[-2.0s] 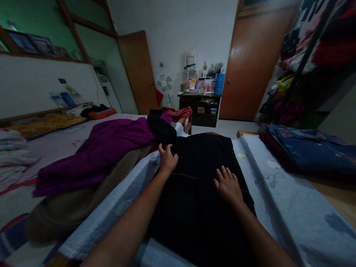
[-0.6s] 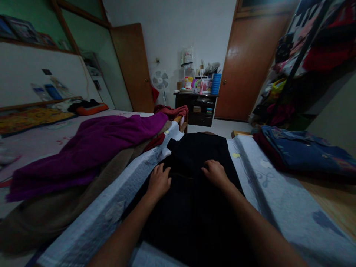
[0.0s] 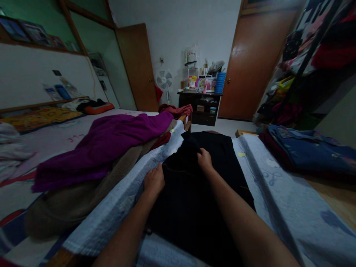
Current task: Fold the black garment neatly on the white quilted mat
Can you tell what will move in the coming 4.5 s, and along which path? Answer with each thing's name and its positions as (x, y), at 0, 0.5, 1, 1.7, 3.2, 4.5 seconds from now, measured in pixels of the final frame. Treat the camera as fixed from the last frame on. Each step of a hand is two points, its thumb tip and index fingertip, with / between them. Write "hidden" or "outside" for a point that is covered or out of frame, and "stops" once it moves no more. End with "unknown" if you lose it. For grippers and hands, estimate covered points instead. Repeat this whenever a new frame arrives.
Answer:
black long-sleeved garment: (199, 189) (207, 191) (215, 190) (217, 190) (215, 186) (209, 174)
left hand: (161, 176)/(161, 166) (176, 187)/(185, 173) (192, 198)/(195, 182) (201, 198)/(201, 182) (204, 168)/(202, 159) (200, 152)/(200, 148)
right hand: (198, 154)/(195, 152) (232, 147)/(233, 141) (229, 160)/(232, 159) (252, 157)/(255, 155) unknown

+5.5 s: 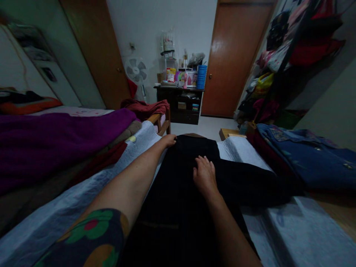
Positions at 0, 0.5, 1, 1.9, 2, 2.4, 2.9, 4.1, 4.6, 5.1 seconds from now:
black long-sleeved garment: (192, 202) (191, 202) (191, 202) (191, 202) (191, 203) (192, 204) (194, 205) (194, 209) stops
left hand: (174, 143)/(176, 141) (172, 142)/(170, 136) (179, 153)/(178, 147) (183, 150)/(181, 146) (186, 155)/(183, 149) (188, 159)/(182, 150) (186, 156)/(183, 150) (184, 157)/(184, 152) (192, 164)/(192, 158) (191, 156)/(194, 154)
right hand: (196, 169)/(195, 160) (200, 173)/(200, 165) (200, 174)/(201, 165) (200, 173)/(200, 166) (203, 172)/(202, 167) (232, 165)/(230, 157) (234, 166)/(233, 166) (287, 205)/(282, 198) (297, 224)/(290, 216) (299, 224)/(292, 228)

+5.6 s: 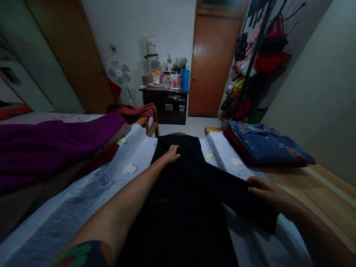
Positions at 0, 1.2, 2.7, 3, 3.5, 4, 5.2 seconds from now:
black long-sleeved garment: (181, 191) (183, 206) (182, 210) (182, 208) (182, 204) (183, 204) (178, 193)
left hand: (178, 155)/(179, 149) (182, 181)/(183, 178) (190, 187)/(195, 188) (193, 191)/(200, 189) (217, 204)/(220, 203) (202, 189)/(207, 189) (173, 160)/(172, 152)
right hand: (247, 189)/(244, 187) (274, 186)/(275, 187) (240, 205)/(236, 204) (233, 190)/(236, 194) (240, 180)/(242, 177) (214, 169)/(211, 164) (178, 170)/(182, 161)

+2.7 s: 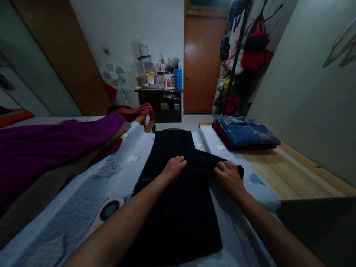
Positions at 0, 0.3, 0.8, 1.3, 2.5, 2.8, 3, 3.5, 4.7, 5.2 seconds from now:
black long-sleeved garment: (175, 182) (176, 180) (176, 179) (176, 178) (174, 174) (174, 175) (175, 175) (174, 175) stops
left hand: (182, 166)/(186, 167) (184, 169)/(189, 168) (201, 176)/(204, 175) (190, 167)/(195, 167) (169, 150)/(168, 144) (169, 144)/(166, 139) (169, 141)/(164, 137) (159, 139)/(160, 138) (162, 148)/(163, 145) (159, 175)/(158, 168)
right hand: (217, 174)/(215, 174) (212, 164)/(216, 168) (221, 159)/(223, 157) (200, 152)/(199, 149) (173, 157)/(176, 150) stops

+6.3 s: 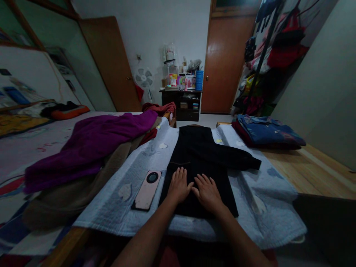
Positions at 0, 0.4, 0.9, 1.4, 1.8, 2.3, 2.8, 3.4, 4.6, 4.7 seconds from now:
left hand: (192, 183)/(186, 170) (195, 186)/(192, 172) (193, 194)/(199, 175) (187, 171)/(189, 171) (189, 174)/(190, 172) (192, 179)/(192, 178) (197, 190)/(197, 178) (194, 182)/(195, 179) (180, 198)/(184, 184) (177, 201)/(180, 188)
right hand: (192, 188)/(194, 179) (208, 183)/(210, 175) (206, 185)/(210, 170) (198, 195)/(194, 180) (199, 198)/(197, 186) (208, 203)/(203, 194) (212, 202)/(206, 196) (219, 199)/(214, 196) (215, 207)/(208, 198) (214, 204)/(209, 199)

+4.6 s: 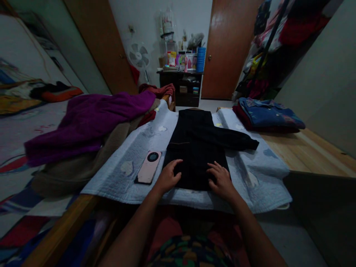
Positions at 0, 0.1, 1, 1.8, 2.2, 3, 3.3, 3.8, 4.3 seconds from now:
left hand: (179, 174)/(183, 162) (176, 176)/(180, 166) (184, 179)/(187, 164) (179, 174)/(184, 166) (181, 172)/(186, 165) (186, 174)/(190, 167) (186, 178)/(192, 170) (190, 183)/(194, 175) (179, 166)/(179, 156)
right hand: (212, 181)/(206, 174) (211, 178)/(207, 175) (193, 167)/(189, 161) (192, 167)/(189, 161) (193, 167)/(189, 161) (196, 168)/(188, 160) (194, 166)/(189, 164) (184, 159)/(182, 150) (183, 161)/(183, 152)

